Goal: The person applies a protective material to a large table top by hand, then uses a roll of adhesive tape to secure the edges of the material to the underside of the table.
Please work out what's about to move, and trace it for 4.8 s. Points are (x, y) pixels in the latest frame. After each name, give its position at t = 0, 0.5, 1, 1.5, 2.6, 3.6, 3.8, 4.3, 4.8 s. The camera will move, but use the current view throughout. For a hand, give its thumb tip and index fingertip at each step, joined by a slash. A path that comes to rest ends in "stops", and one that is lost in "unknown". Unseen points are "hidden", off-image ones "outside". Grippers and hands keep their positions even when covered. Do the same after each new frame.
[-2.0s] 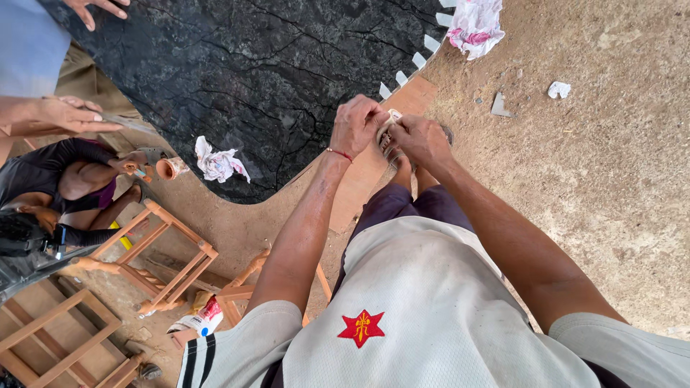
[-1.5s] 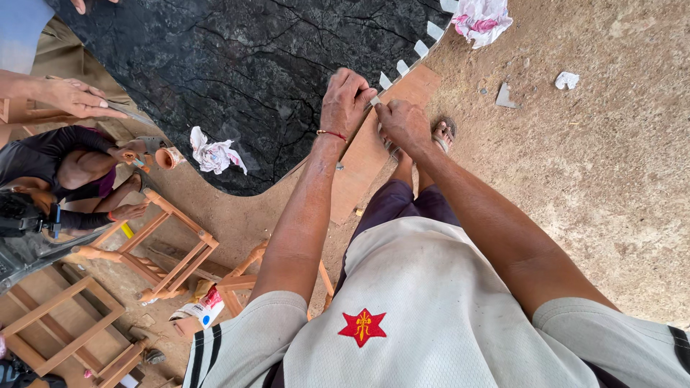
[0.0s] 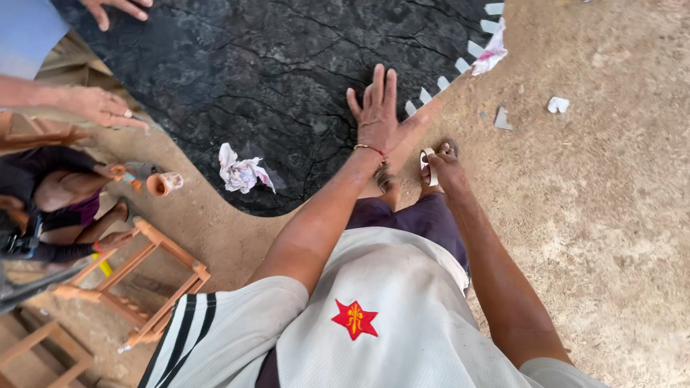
roll of white adhesive tape: (427, 167) (417, 135) hidden hidden (407, 180) (395, 154) (388, 146) (383, 158) (379, 169)
left hand: (419, 121)/(389, 72) (407, 122)/(404, 115) (402, 123)/(394, 124) (396, 117)/(388, 95) (401, 129)/(380, 81) (393, 141)/(386, 141) (386, 131)/(379, 131) (383, 125)/(361, 97) (388, 137)/(369, 100)
right hand: (432, 157)/(427, 164) (413, 145)/(412, 146) (402, 132)/(407, 150) (403, 130)/(409, 144) (408, 163)/(407, 176) (397, 154)/(400, 165) (390, 144)/(394, 163) (385, 139)/(389, 155) (389, 141)/(393, 149)

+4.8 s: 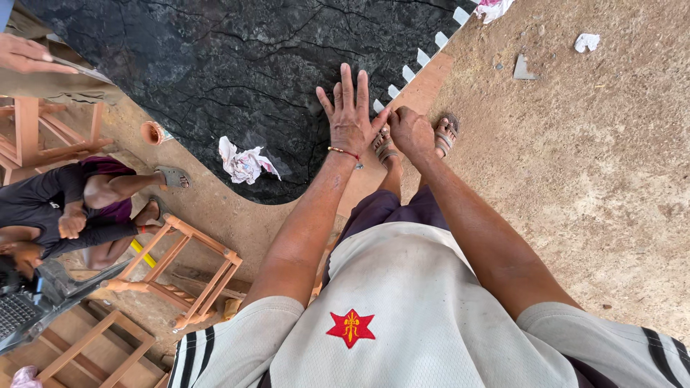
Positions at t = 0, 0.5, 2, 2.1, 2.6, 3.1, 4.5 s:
roll of white adhesive tape: (383, 143) (381, 153) hidden hidden hidden (383, 162) hidden
left hand: (388, 108)/(361, 71) (386, 112)/(359, 70) (366, 115)/(352, 91) (366, 110)/(351, 82) (378, 124)/(352, 81) (376, 121)/(349, 83) (355, 129)/(341, 123)
right hand: (390, 112)/(396, 120) (382, 128)/(377, 139) (376, 125)/(389, 136) (376, 124)/(387, 135) (381, 122)/(385, 129) (376, 139)/(379, 148) (362, 139)/(374, 151)

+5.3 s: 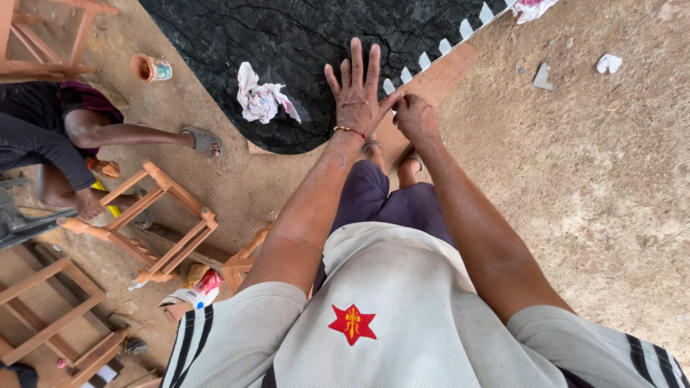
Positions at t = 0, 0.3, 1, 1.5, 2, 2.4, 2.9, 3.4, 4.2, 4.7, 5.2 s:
roll of white adhesive tape: hidden (396, 125) (399, 125) (381, 124) (380, 141) (378, 152) (377, 164) (400, 133) hidden hidden hidden
left hand: (400, 92)/(374, 47) (401, 95)/(375, 51) (376, 105)/(372, 80) (378, 114)/(370, 113) (372, 93)/(349, 64) (382, 109)/(360, 66) (381, 112)/(359, 70) (371, 114)/(366, 89) (364, 108)/(353, 101) (363, 107)/(353, 75) (371, 120)/(345, 72)
right hand: (400, 96)/(397, 109) (398, 99)/(394, 112) (398, 138)/(397, 134) (383, 125)/(386, 139) (378, 107)/(386, 122) (386, 108)/(388, 118) (376, 139)/(378, 154) (401, 144)/(398, 143) (367, 119)/(373, 137) (369, 119)/(374, 133) (375, 119)/(371, 129)

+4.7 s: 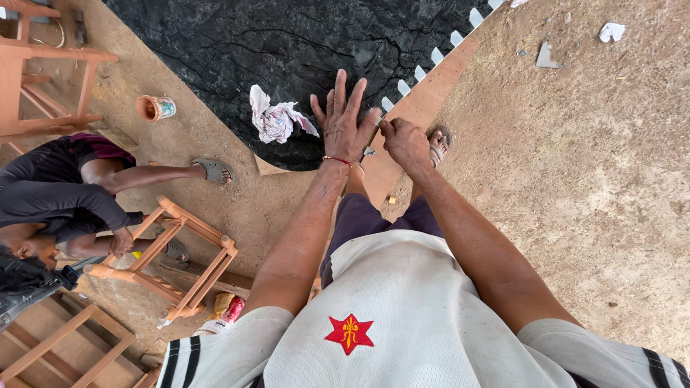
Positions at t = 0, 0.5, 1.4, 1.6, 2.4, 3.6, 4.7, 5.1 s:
roll of white adhesive tape: hidden hidden (391, 143) (382, 147) (373, 143) hidden hidden (517, 213)
left hand: (376, 110)/(361, 80) (385, 123)/(354, 78) (390, 149)/(380, 138) (381, 140)/(368, 141) (367, 123)/(348, 93) (374, 135)/(343, 90) (360, 99)/(337, 62) (355, 107)/(339, 70)
right hand: (383, 122)/(388, 136) (387, 121)/(384, 132) (392, 158)/(391, 157) (381, 149)/(383, 155) (374, 132)/(381, 143) (515, 220)/(518, 227) (520, 227)/(514, 239) (515, 190)/(510, 203)

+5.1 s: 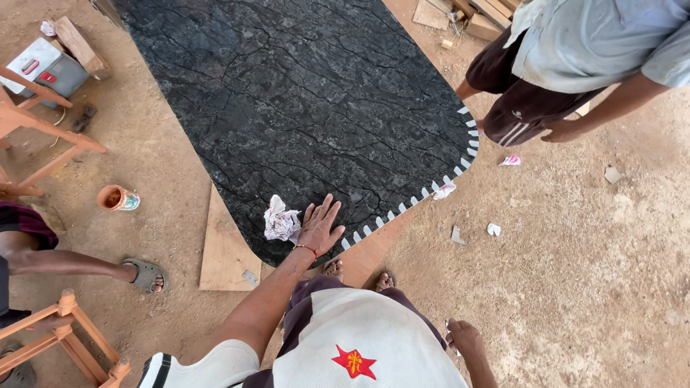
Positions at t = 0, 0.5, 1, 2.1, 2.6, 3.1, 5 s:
roll of white adhesive tape: (452, 338) (507, 331) hidden hidden hidden (439, 302) hidden
crumpled white and pink rag: (281, 223) (281, 223) (281, 223) (281, 223) (281, 223) (281, 223) (161, 186)
left hand: (341, 228)/(337, 201) (342, 231)/(336, 210) (348, 273)/(338, 248) (284, 295)/(279, 299) (251, 296)/(244, 301) (260, 330)/(261, 330) (167, 186)/(153, 193)
right hand: (449, 317)/(446, 330) (487, 299)/(487, 312) (491, 295)/(491, 308) (446, 294)/(449, 307) (433, 301)/(437, 314) (421, 287)/(427, 298) (399, 342)/(399, 354)

